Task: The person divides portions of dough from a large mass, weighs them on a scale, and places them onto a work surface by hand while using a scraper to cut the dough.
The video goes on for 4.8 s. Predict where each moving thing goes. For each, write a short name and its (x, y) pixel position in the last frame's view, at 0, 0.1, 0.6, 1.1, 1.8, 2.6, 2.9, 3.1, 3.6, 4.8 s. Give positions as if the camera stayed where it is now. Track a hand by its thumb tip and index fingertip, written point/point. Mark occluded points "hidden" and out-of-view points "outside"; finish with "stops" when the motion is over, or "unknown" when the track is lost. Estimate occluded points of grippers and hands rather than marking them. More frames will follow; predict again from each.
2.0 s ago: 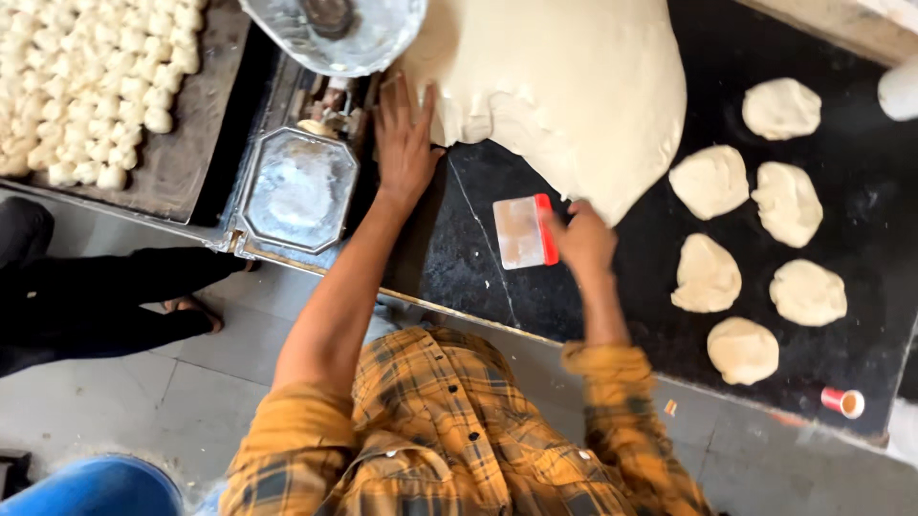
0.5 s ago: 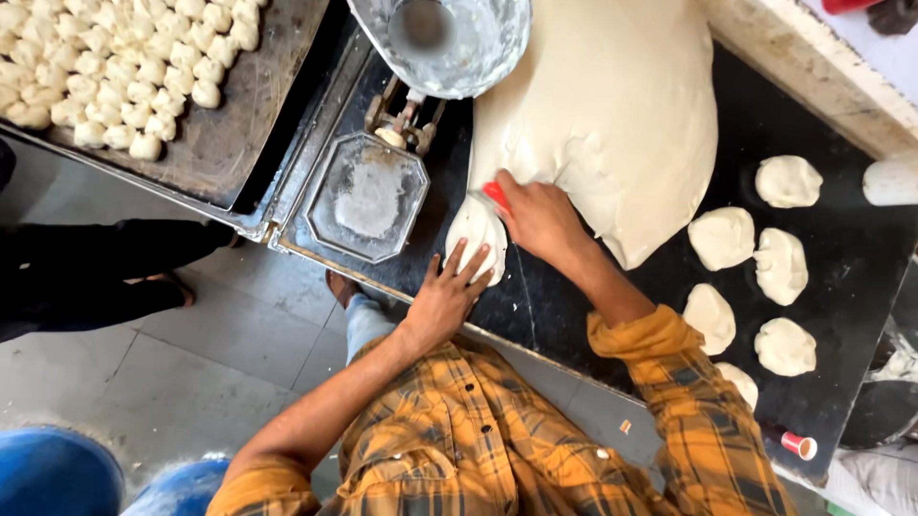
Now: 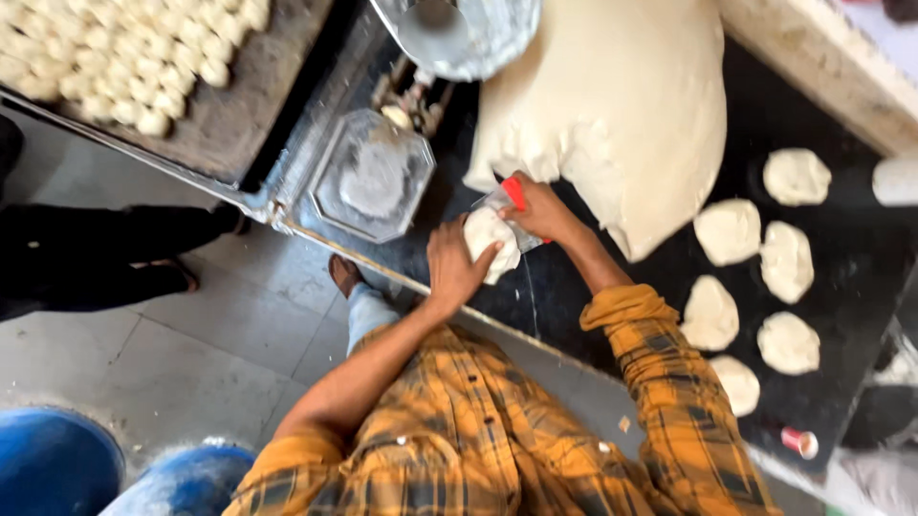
dough scraper with red handle: (514, 212) (524, 233) (564, 267) (529, 257) (543, 241) (480, 170) (514, 250) stops
portion of dough: (491, 241) (498, 255) (461, 231) (392, 196) (392, 196) (392, 196) (392, 196) (392, 196) (392, 196) (430, 218)
small bit of dough: hidden hidden hidden hidden hidden (477, 225) (492, 240) (515, 228) (437, 158) (499, 170)
left hand: (498, 254)/(464, 224) (509, 263)/(483, 228) (470, 253)/(437, 178) (384, 195)/(341, 150) (502, 193)/(486, 163) (474, 229)/(473, 220) (482, 260)/(493, 247) (504, 265)/(529, 238) (324, 268)/(323, 259) (425, 189)/(399, 169)
right hand: (503, 213)/(512, 183) (516, 229)/(529, 207) (570, 260)/(585, 251) (545, 249)/(581, 236) (541, 238)/(564, 225) (494, 185)/(494, 160) (519, 234)/(532, 218) (532, 217)/(511, 209) (612, 190)/(573, 133) (500, 175)/(506, 170)

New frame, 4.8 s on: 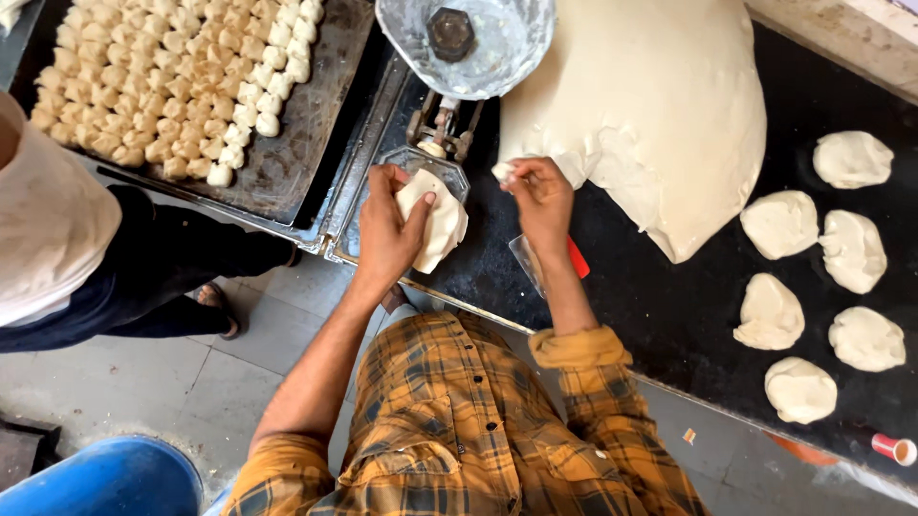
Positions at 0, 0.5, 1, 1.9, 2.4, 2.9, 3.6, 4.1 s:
dough scraper with red handle: (542, 261) (542, 261) (542, 261) (538, 268) (608, 161) (594, 183) (551, 162) (522, 188)
portion of dough: (432, 219) (613, 291) (851, 365) outside stops
portion of dough: hidden hidden hidden hidden hidden (549, 193) (541, 207) (530, 233)
left hand: (431, 193)/(406, 177) (626, 276)/(615, 232) (671, 306)/(672, 271) (578, 195)/(594, 134) (571, 203)/(585, 186) (549, 245)/(552, 221) (544, 210)/(518, 197) (543, 226)/(505, 204)
right hand: (510, 176)/(515, 170) (611, 297)/(623, 276) (843, 385)/(879, 378) (519, 278)/(564, 251) (621, 174)/(629, 157) (586, 183)/(591, 151) (553, 177)/(555, 150) (543, 190)/(533, 177)

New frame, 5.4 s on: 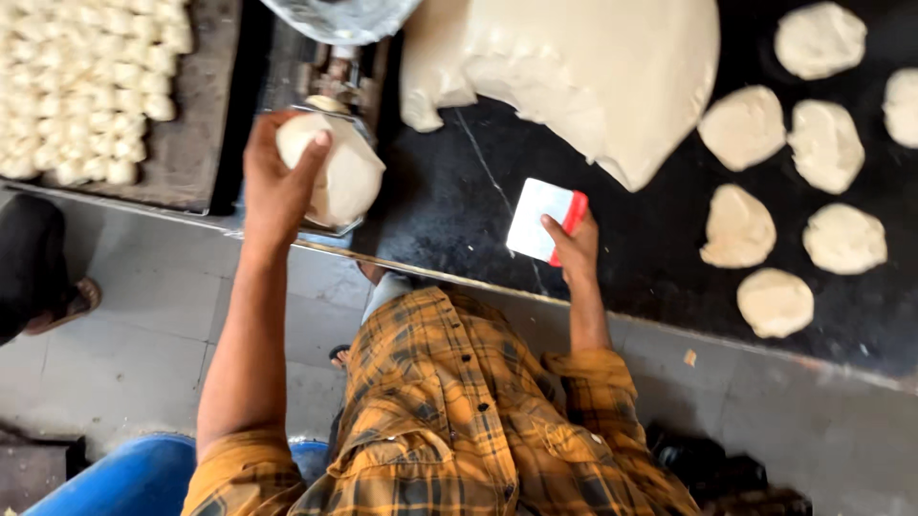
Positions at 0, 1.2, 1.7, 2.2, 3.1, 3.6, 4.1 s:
dough scraper with red handle: (546, 222) (556, 204) stops
small bit of dough: hidden (439, 102) (490, 269) (546, 213) hidden hidden hidden
left hand: (330, 133)/(310, 116) (220, 181)/(196, 157) (262, 157)/(251, 132) (298, 164)/(289, 138) (262, 156)/(246, 133) (286, 148)/(259, 125) (383, 178)/(381, 166)
right hand: (542, 214)/(554, 198) (436, 111)/(449, 89) (491, 285)/(491, 273) (525, 218)/(529, 191) (394, 164)/(398, 143) (359, 173)/(362, 138) (389, 186)/(378, 166)

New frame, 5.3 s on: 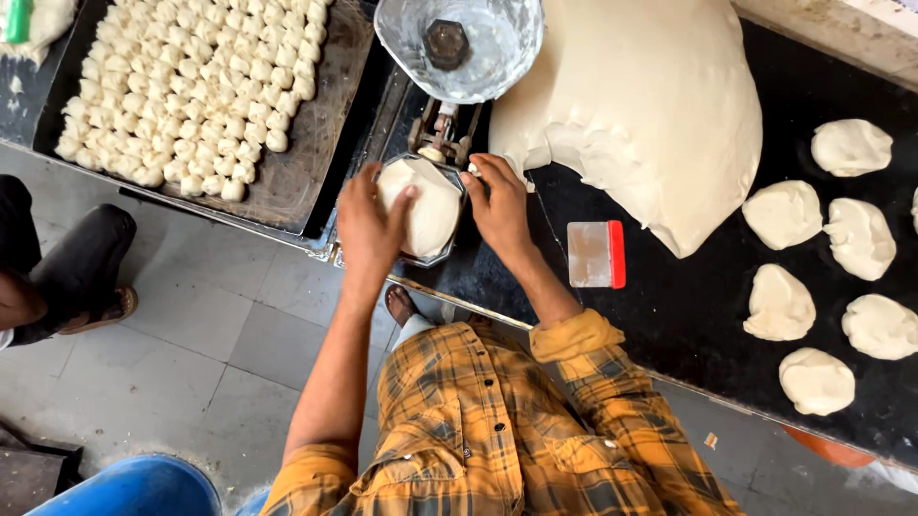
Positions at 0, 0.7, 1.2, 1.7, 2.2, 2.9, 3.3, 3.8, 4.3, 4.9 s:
dough scraper with red handle: (595, 254) (595, 254) (595, 254) (595, 254) (579, 261) (529, 137) (491, 153) (541, 221) (590, 275) (596, 272)
portion of dough: (420, 206) (634, 287) outside outside outside outside outside outside outside hidden
portion of dough: hidden hidden hidden hidden hidden (517, 178) (508, 203) (519, 247) (521, 259) (415, 237)
left hand: (413, 188)/(376, 161) (608, 269)/(609, 243) (666, 341)/(676, 306) (569, 229)/(565, 207) (546, 174)/(540, 117) (514, 221)/(532, 200) (507, 258)/(521, 229) (530, 255)/(502, 232) (532, 265)/(512, 223) (389, 165)/(366, 144)
right hand: (467, 176)/(474, 160) (634, 296)/(658, 271) outside (740, 308)/(727, 304) (558, 276)/(608, 259) (541, 159)/(538, 136) (503, 158)/(498, 149) (536, 225)/(545, 195) (587, 267)/(600, 253) (595, 262)/(612, 250)

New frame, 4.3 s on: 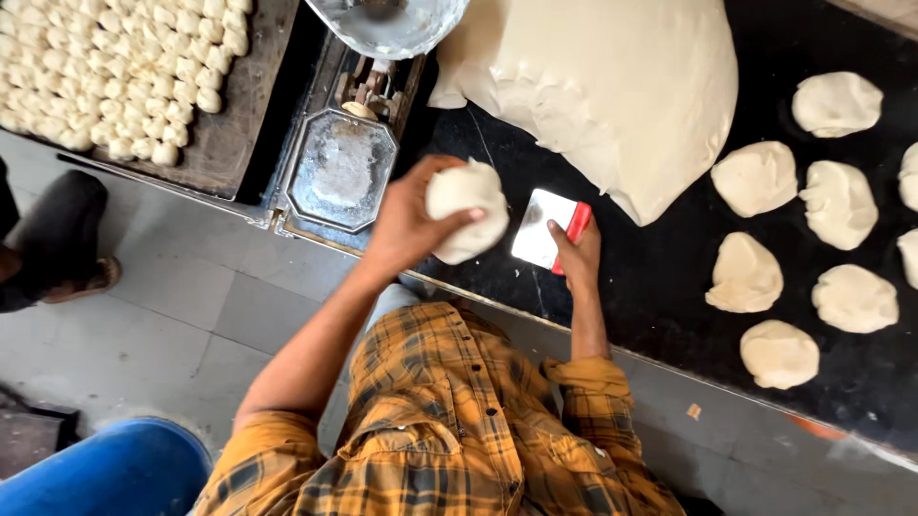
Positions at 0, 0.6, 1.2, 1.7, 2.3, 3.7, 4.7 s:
portion of dough: (466, 211) (342, 186) (342, 186) (342, 186) (348, 178) (330, 177) (352, 186)
left hand: (479, 218)/(459, 174) (310, 107)/(282, 83) (273, 188)/(269, 182) (377, 256)/(338, 177) (396, 231)/(391, 165) (288, 194)/(264, 156) (336, 162)/(300, 137)
right hand: (550, 223)/(564, 209) (558, 218)/(576, 206) (557, 212)/(579, 214) (418, 224)/(429, 188) (397, 212)/(395, 182) (526, 245)/(528, 237) (512, 241)/(514, 233)

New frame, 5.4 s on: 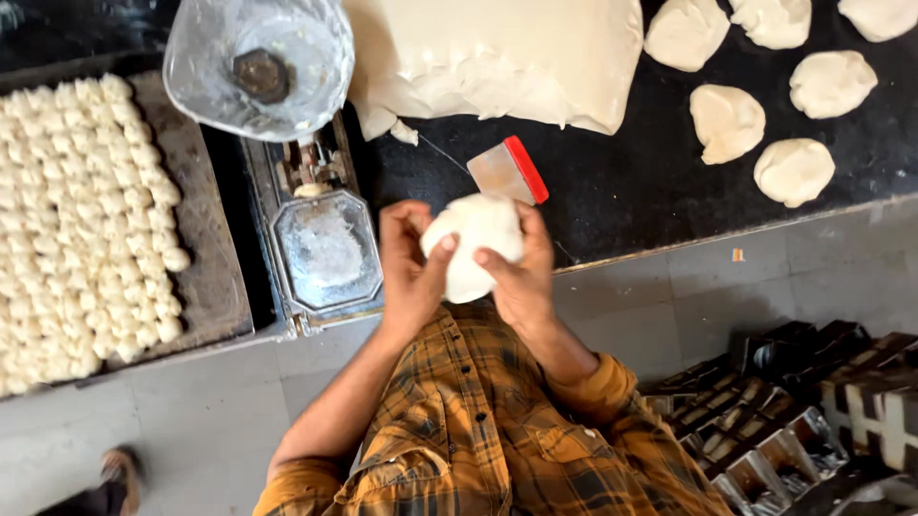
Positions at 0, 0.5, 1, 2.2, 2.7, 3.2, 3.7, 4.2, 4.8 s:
dough scraper with red handle: (508, 173) (508, 173) (508, 173) (465, 156) (682, 162) (579, 82) (597, 112) (565, 110) (527, 76)
portion of dough: (473, 245) (607, 232) outside outside stops
portion of dough: hidden hidden hidden hidden hidden (564, 108) (544, 133) (544, 134) (540, 162)
left hand: (453, 234)/(427, 208) (559, 217)/(570, 190) (545, 174)/(544, 160) (577, 92)/(582, 58) (619, 114)/(634, 66) (580, 135)/(590, 123) (540, 191)/(544, 171) (557, 128)/(511, 106) (543, 170)/(519, 154)
right hand: (476, 252)/(499, 204) (572, 264)/(654, 207) outside (471, 165)/(493, 126) (675, 162)/(697, 141) (600, 84)/(593, 63) (607, 129)/(607, 107) (554, 115)/(557, 85) (539, 89)/(532, 65)

